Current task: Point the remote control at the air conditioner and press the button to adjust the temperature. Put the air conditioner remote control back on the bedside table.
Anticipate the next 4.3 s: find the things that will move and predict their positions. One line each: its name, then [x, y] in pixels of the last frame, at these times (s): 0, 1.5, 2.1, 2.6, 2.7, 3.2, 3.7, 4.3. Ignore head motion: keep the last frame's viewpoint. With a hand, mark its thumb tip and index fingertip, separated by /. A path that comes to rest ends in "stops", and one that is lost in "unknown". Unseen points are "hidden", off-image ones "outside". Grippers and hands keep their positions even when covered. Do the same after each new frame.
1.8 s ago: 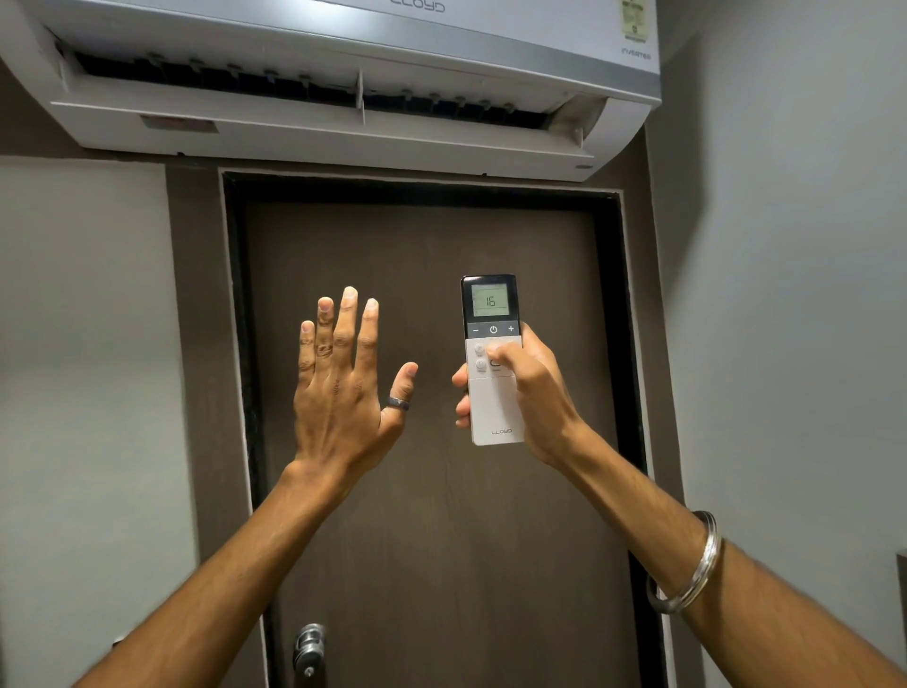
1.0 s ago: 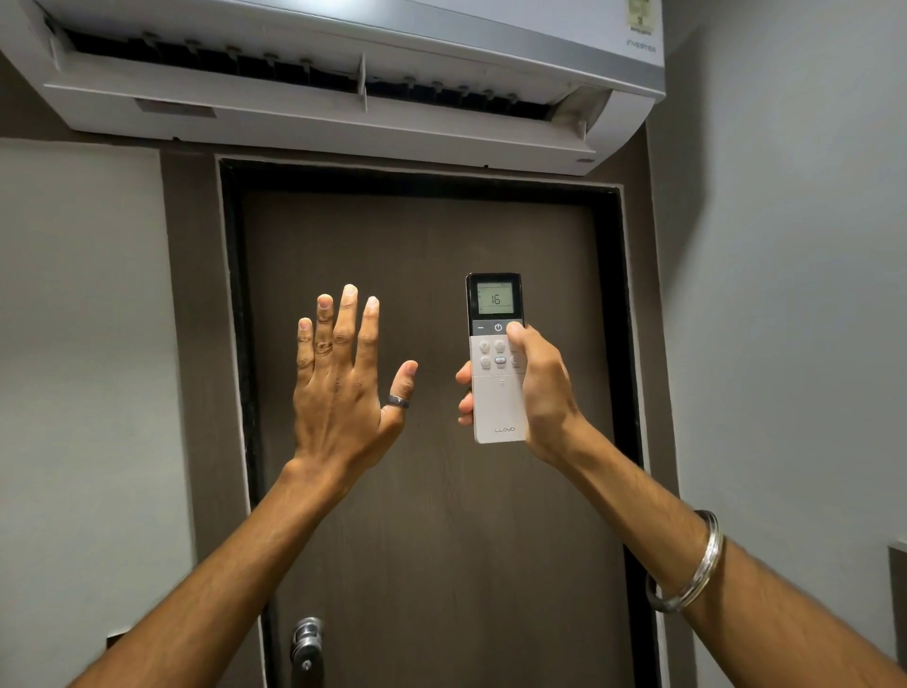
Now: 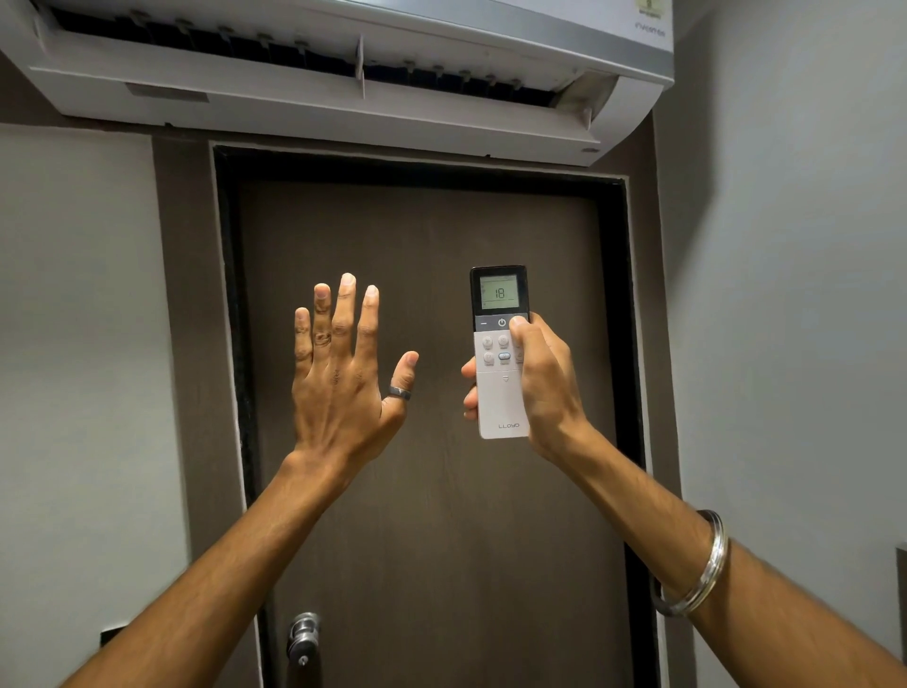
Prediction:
white air conditioner remote control: [502, 352] [505, 363] [559, 485] [561, 405] [559, 388] [566, 365] [634, 613] outside
left hand: [406, 352]/[360, 287] [416, 355]/[372, 291] [484, 511]/[454, 449] [472, 381]/[435, 325] [472, 363]/[434, 304] [478, 354]/[439, 293] [568, 637]/[530, 564] outside
right hand: [512, 320]/[489, 334] [518, 332]/[496, 345] [555, 460]/[549, 469] [570, 380]/[553, 399] [572, 360]/[555, 379] [578, 335]/[558, 350] [615, 609]/[647, 608] outside

